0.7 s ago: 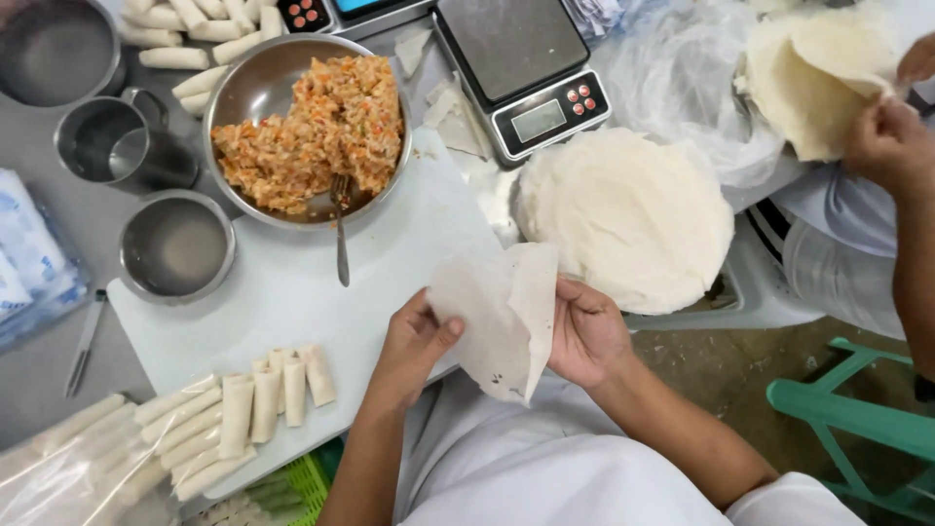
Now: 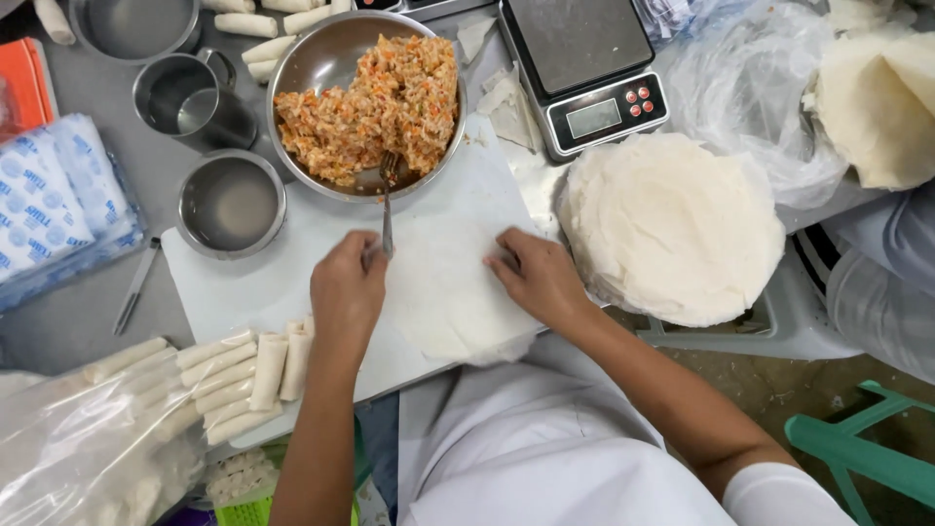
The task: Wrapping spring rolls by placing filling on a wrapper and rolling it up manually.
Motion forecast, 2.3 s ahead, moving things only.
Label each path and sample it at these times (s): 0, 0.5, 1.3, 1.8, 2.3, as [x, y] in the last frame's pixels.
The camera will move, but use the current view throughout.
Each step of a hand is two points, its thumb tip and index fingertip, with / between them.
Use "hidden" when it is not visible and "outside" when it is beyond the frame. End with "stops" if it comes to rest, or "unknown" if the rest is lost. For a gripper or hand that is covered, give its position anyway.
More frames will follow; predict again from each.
thin white spring roll wrapper: [453, 289] [445, 270] stops
left hand: [382, 255]/[376, 245] [259, 210]/[255, 236] [465, 257]/[461, 221] [329, 242]/[319, 233] [381, 264]/[378, 259]
right hand: [493, 261]/[500, 251] [453, 322]/[441, 282] [460, 321]/[473, 255] [461, 322]/[474, 256] [470, 322]/[480, 259]

